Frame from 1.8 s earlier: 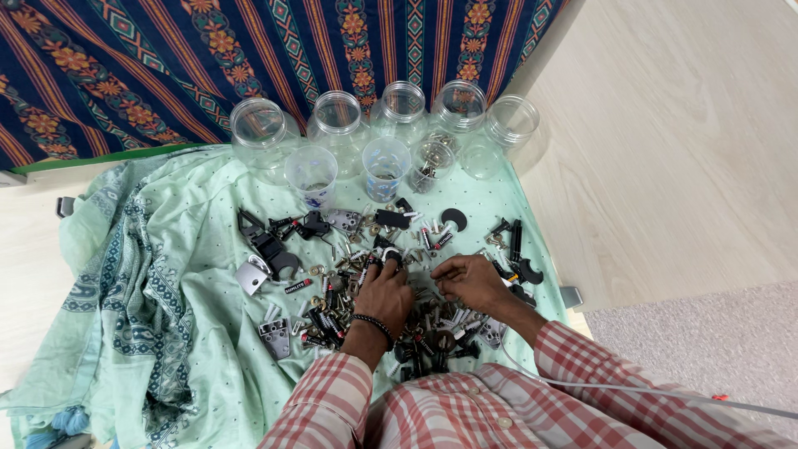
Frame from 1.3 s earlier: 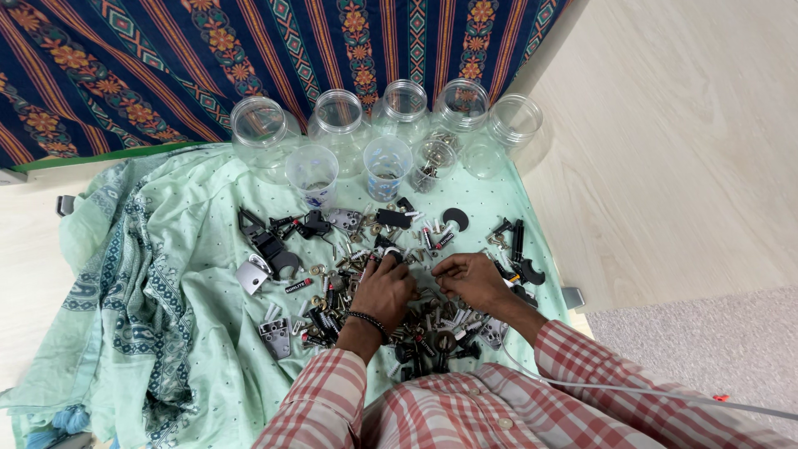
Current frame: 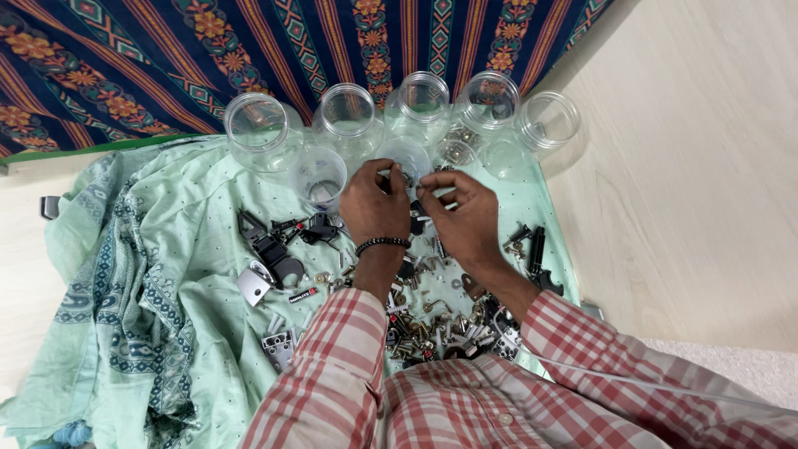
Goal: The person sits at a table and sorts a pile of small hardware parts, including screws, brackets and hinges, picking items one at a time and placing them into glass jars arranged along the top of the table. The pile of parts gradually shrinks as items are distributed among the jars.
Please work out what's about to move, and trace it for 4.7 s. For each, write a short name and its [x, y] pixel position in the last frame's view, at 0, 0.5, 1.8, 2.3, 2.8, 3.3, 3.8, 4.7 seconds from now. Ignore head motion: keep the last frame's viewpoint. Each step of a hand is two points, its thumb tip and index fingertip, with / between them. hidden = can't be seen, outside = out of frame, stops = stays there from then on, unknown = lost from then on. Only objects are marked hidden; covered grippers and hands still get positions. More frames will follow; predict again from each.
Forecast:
small metal washer: [420, 187] [416, 160] hidden hidden hidden hidden hidden hidden
small metal washer: hidden hidden hidden hidden hidden hidden [451, 266] [422, 159]
left hand: [397, 167]/[389, 167] [413, 245]/[410, 239] [446, 306]/[436, 301] [440, 313]/[433, 299] [447, 286]/[441, 276] [455, 273]/[451, 260] [445, 220]/[443, 209] [431, 233]/[428, 225]
right hand: [422, 196]/[421, 183] [413, 166]/[415, 154] [502, 323]/[498, 307] [491, 329]/[495, 317] [498, 333]/[493, 316] [498, 330]/[492, 315] [455, 273]/[452, 263] [427, 166]/[428, 145]

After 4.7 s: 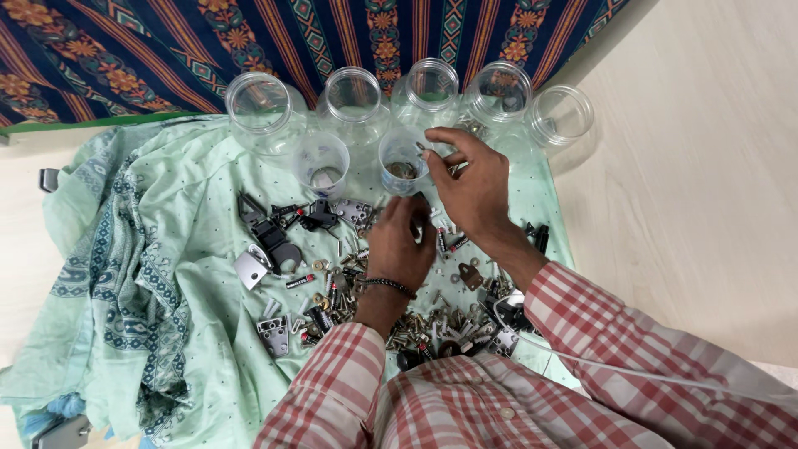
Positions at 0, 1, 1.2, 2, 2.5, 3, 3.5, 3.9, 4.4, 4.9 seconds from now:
flat black rectangular plate: [409, 219] [409, 219] [409, 219] [409, 219] [409, 219] [409, 219] [409, 219] [409, 219] [409, 219] [419, 233]
small metal washer: hidden hidden hidden hidden hidden [464, 289] [444, 242] [437, 173] hidden hidden
left hand: [428, 222]/[425, 214] [437, 314]/[439, 306] [437, 313]/[438, 301] [425, 319]/[434, 308] [430, 318]/[438, 309] [442, 276]/[443, 269] [415, 175]/[416, 166] [413, 183]/[409, 173] [388, 242]/[385, 219] [393, 244]/[392, 233]
right hand: [426, 155]/[428, 134] [489, 325]/[480, 313] [490, 333]/[485, 319] [490, 330]/[488, 321] [490, 325]/[488, 325] [473, 307]/[477, 296] [448, 249]/[449, 238] [438, 181]/[439, 171] [429, 226]/[428, 209] [419, 247]/[422, 222]

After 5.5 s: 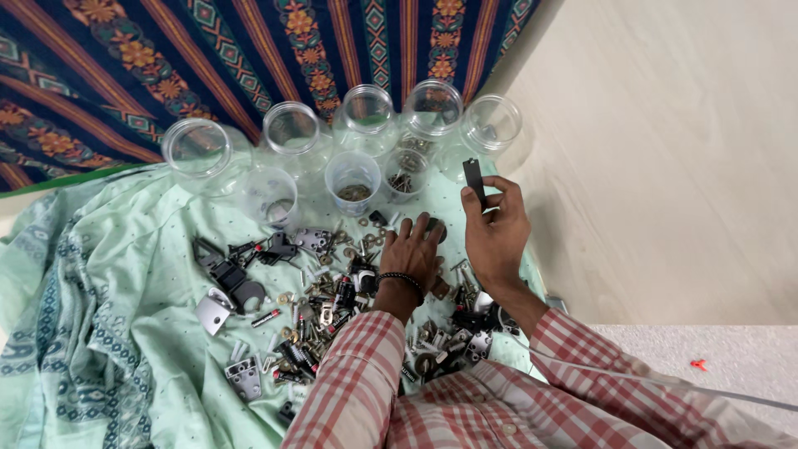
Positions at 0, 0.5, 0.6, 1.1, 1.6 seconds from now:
flat black rectangular plate: [474, 182] [512, 126] [511, 129] [471, 163] [471, 163]
left hand: [436, 260]/[437, 228] [423, 251]/[423, 246] [425, 249]/[422, 247] [436, 245]/[432, 242] [457, 229]/[447, 222]
right hand: [466, 191]/[482, 182] [504, 133]/[525, 129] [500, 135]/[525, 128] [498, 167]/[505, 157] [464, 320]/[465, 296]

